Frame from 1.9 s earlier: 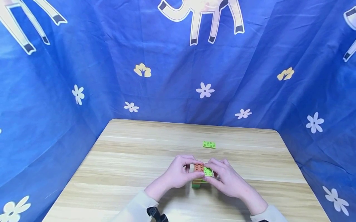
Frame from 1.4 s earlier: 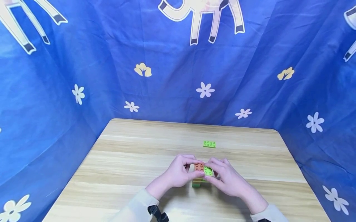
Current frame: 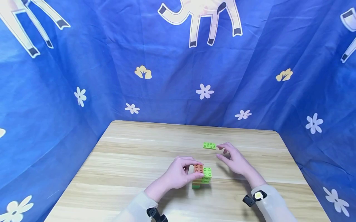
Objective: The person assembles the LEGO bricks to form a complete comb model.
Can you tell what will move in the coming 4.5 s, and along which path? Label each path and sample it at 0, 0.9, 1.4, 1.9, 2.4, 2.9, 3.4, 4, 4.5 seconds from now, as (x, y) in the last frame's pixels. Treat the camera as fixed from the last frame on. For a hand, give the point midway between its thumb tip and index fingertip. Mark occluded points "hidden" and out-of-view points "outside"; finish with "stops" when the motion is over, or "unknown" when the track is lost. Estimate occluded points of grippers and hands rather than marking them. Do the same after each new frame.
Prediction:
right hand: (208, 152) (206, 147) (203, 146) (201, 147) (204, 146) (204, 146) (204, 146) stops

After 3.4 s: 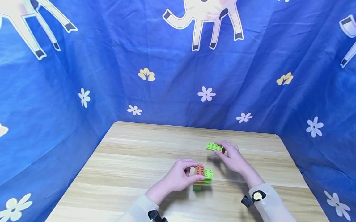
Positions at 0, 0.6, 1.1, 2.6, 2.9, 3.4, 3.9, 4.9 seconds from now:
lime green flat LEGO plate: (214, 147) (214, 147) (213, 148) (208, 163) (206, 166) stops
right hand: (205, 148) (205, 148) (204, 149) (198, 165) (196, 167) stops

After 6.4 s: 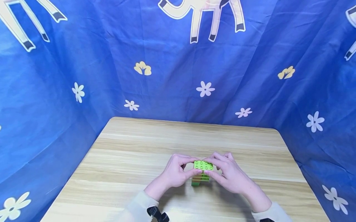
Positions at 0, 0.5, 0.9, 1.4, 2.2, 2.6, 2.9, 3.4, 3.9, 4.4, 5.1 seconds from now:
lime green flat LEGO plate: (204, 165) (203, 166) (204, 166) (204, 166) (204, 165) (203, 166) (204, 165) (204, 166) (204, 163) (205, 157) (205, 149)
orange and green LEGO comb assembly: (200, 176) (200, 176) (200, 176) (200, 176) (200, 176) (200, 176) (200, 176) (201, 176) (202, 173) (202, 170) (202, 167)
left hand: (193, 167) (193, 167) (194, 167) (193, 167) (191, 167) (189, 168) (188, 169) (187, 170) (188, 167) (189, 162) (189, 155)
right hand: (194, 168) (193, 168) (193, 168) (193, 168) (194, 168) (195, 168) (196, 169) (198, 171) (198, 167) (199, 160) (199, 158)

